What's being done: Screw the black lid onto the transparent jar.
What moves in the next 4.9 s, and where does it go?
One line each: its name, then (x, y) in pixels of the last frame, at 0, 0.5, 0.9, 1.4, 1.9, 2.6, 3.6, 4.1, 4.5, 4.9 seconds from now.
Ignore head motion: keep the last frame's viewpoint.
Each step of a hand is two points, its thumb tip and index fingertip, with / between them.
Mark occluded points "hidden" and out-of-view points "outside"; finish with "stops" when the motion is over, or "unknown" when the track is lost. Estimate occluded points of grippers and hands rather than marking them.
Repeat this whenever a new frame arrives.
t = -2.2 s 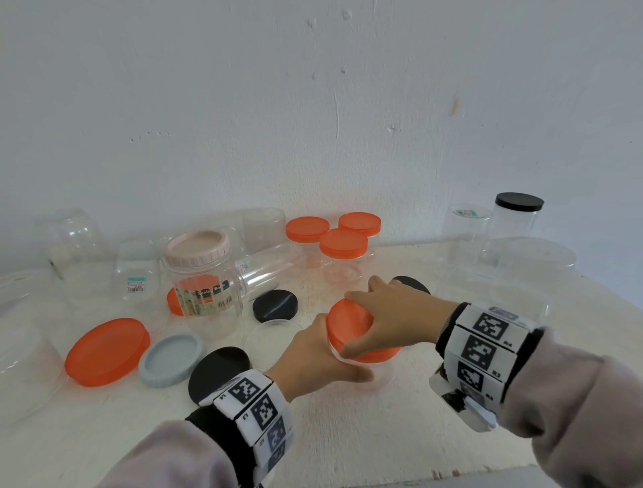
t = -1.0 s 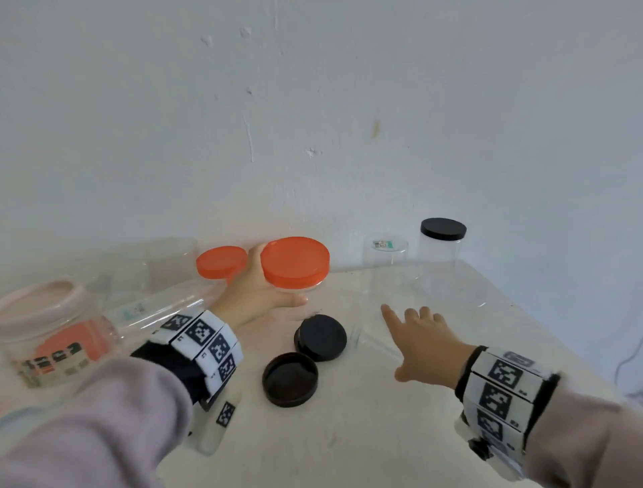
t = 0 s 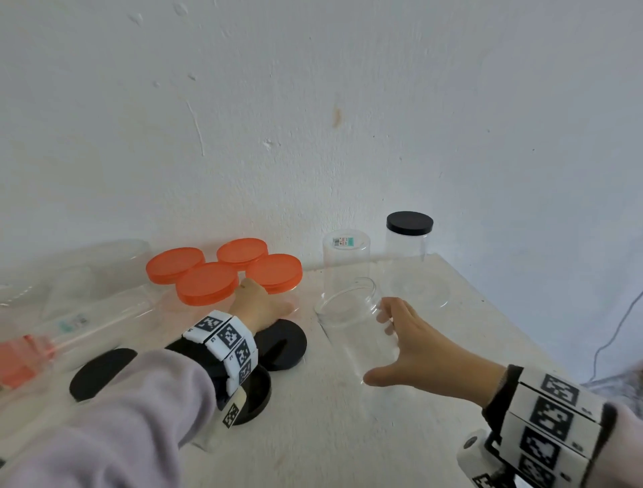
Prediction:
tall transparent jar: (360, 330) (348, 347) (334, 348) (331, 357) stops
black lid: (281, 343) (286, 336) (275, 281) (327, 298) (330, 303) stops
left hand: (294, 303)/(275, 299) (295, 357)/(264, 319) (301, 303)/(288, 289) (343, 325)/(322, 269) (344, 335)/(320, 270) (349, 363)/(321, 294) stops
right hand: (358, 377)/(369, 309) (341, 388)/(360, 315) (324, 376)/(339, 306) (319, 371)/(336, 300) (324, 375)/(337, 301) (317, 335)/(292, 283) (317, 348)/(289, 292) (312, 349)/(297, 298) (302, 345)/(303, 300) (328, 351)/(291, 301)

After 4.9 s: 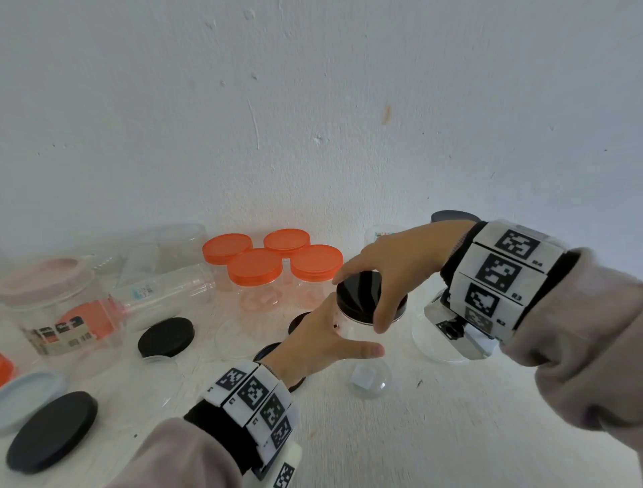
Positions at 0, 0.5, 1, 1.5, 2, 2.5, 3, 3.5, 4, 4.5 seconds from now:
tall transparent jar: (370, 346) (368, 346) (368, 346) (369, 346) (369, 346) (369, 346) (368, 347) (369, 347) (371, 345) (408, 282)
black lid: (371, 296) (369, 296) (369, 296) (369, 298) (369, 298) (368, 298) (368, 298) (367, 300) (367, 295) (439, 235)
left hand: (387, 347)/(361, 283) (385, 347)/(358, 285) (385, 347)/(359, 285) (386, 347)/(359, 285) (385, 347)/(360, 284) (385, 348)/(358, 284) (385, 346)/(358, 284) (385, 348)/(360, 287) (389, 348)/(364, 284) (331, 372)/(322, 320)
right hand: (367, 334)/(333, 286) (363, 331)/(332, 285) (364, 331)/(329, 286) (363, 330)/(333, 280) (365, 328)/(329, 284) (359, 330)/(325, 286) (358, 330)/(323, 287) (335, 318)/(330, 280) (344, 318)/(339, 282) (406, 268)/(397, 218)

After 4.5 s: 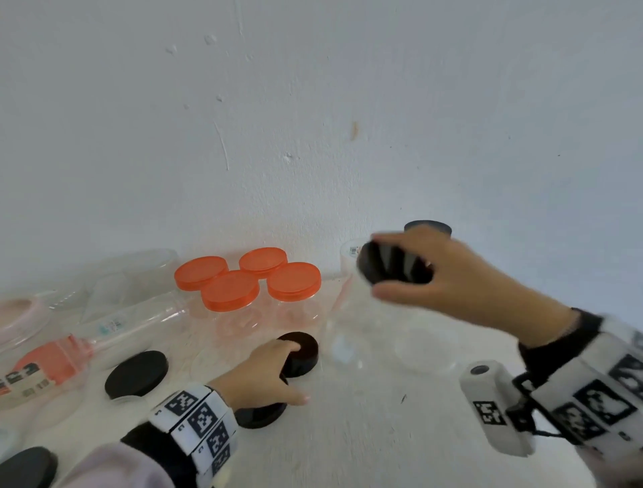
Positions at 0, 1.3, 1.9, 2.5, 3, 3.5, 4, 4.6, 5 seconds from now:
tall transparent jar: (366, 314) (470, 289) hidden hidden (462, 293) stops
black lid: (393, 264) (459, 247) (470, 253) stops
transparent jar with sticker: (352, 255) (352, 255) (352, 255) (344, 289) (296, 327) (284, 346) (273, 365) (288, 372) (283, 380)
black lid: (260, 414) (264, 397) (266, 367) (251, 369) (227, 332) (195, 304) (204, 295) (252, 305) (289, 312)
left hand: (313, 396)/(303, 341) (289, 404)/(272, 373) (287, 367)/(279, 338) (277, 368)/(254, 329) (233, 312)/(215, 314) (180, 285)/(185, 293) (196, 277)/(204, 282) (261, 303)/(255, 279) (306, 330)/(284, 277)
right hand: (375, 288)/(365, 236) (457, 260)/(469, 263) (338, 260)/(354, 238) (341, 295)/(341, 248) (333, 333)/(343, 285) (319, 347)/(334, 341) (300, 413)/(301, 362) (310, 420)/(298, 347) (295, 383)/(287, 307)

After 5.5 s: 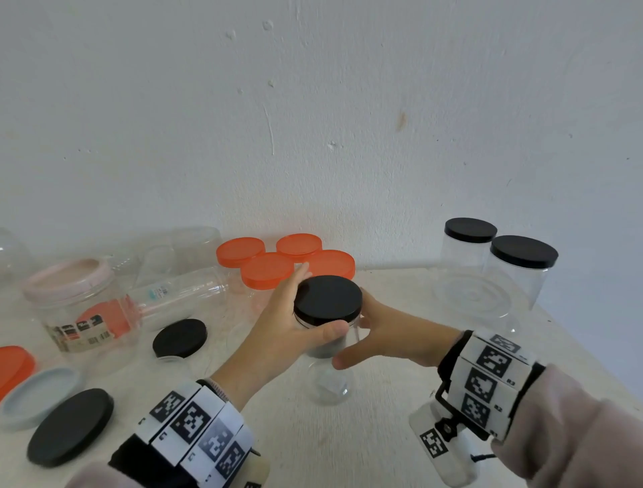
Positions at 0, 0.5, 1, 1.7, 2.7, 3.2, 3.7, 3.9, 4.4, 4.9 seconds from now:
left hand: (350, 324)/(312, 258) (345, 352)/(322, 287) (345, 352)/(322, 295) (346, 349)/(323, 292) (346, 352)/(321, 295) (346, 351)/(322, 292) (346, 352)/(323, 296) stops
right hand: (333, 363)/(327, 289) (310, 329)/(292, 275) (325, 332)/(289, 289) (324, 336)/(294, 289) (303, 333)/(317, 296) (325, 337)/(295, 293) (311, 335)/(306, 292) (319, 335)/(303, 293) (343, 330)/(291, 297) (324, 335)/(295, 293)

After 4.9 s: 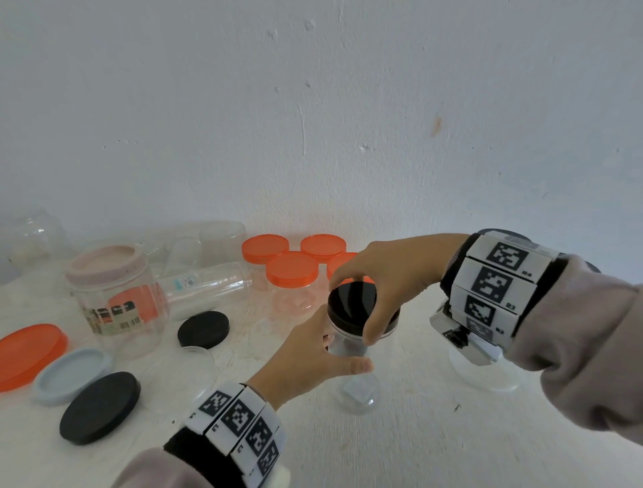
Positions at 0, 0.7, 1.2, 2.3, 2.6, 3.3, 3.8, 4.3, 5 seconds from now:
right hand: (355, 339)/(326, 294) (338, 338)/(348, 297) (346, 341)/(333, 298) (342, 339)/(335, 299) (361, 347)/(324, 301) (360, 341)/(324, 302) (365, 343)/(321, 302) (358, 342)/(318, 302) (341, 343)/(329, 301)

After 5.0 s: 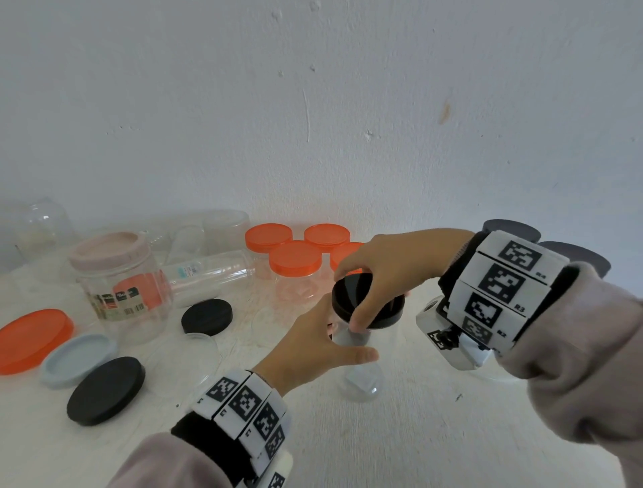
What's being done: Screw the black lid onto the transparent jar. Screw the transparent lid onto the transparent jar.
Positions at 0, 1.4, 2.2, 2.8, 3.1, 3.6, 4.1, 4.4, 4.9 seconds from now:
transparent jar with sticker: (362, 353) (363, 353) (363, 354) (364, 353) (369, 354) (380, 336) (422, 285) (426, 281) (422, 290)
black lid: (367, 300) (368, 300) (366, 301) (362, 300) (367, 301) (382, 287) (428, 241) (433, 241) (427, 246)
left hand: (377, 352)/(358, 289) (377, 352)/(358, 290) (379, 352)/(360, 288) (379, 353)/(362, 294) (384, 353)/(363, 291) (399, 340)/(365, 275) (440, 280)/(411, 240) (440, 277)/(403, 243) (375, 316)/(358, 280)
right hand: (344, 331)/(332, 290) (363, 333)/(326, 280) (341, 328)/(359, 299) (332, 313)/(366, 298) (343, 322)/(348, 278) (459, 304)/(467, 264) (463, 319)/(466, 272) (465, 319)/(466, 272) (489, 349)/(458, 285)

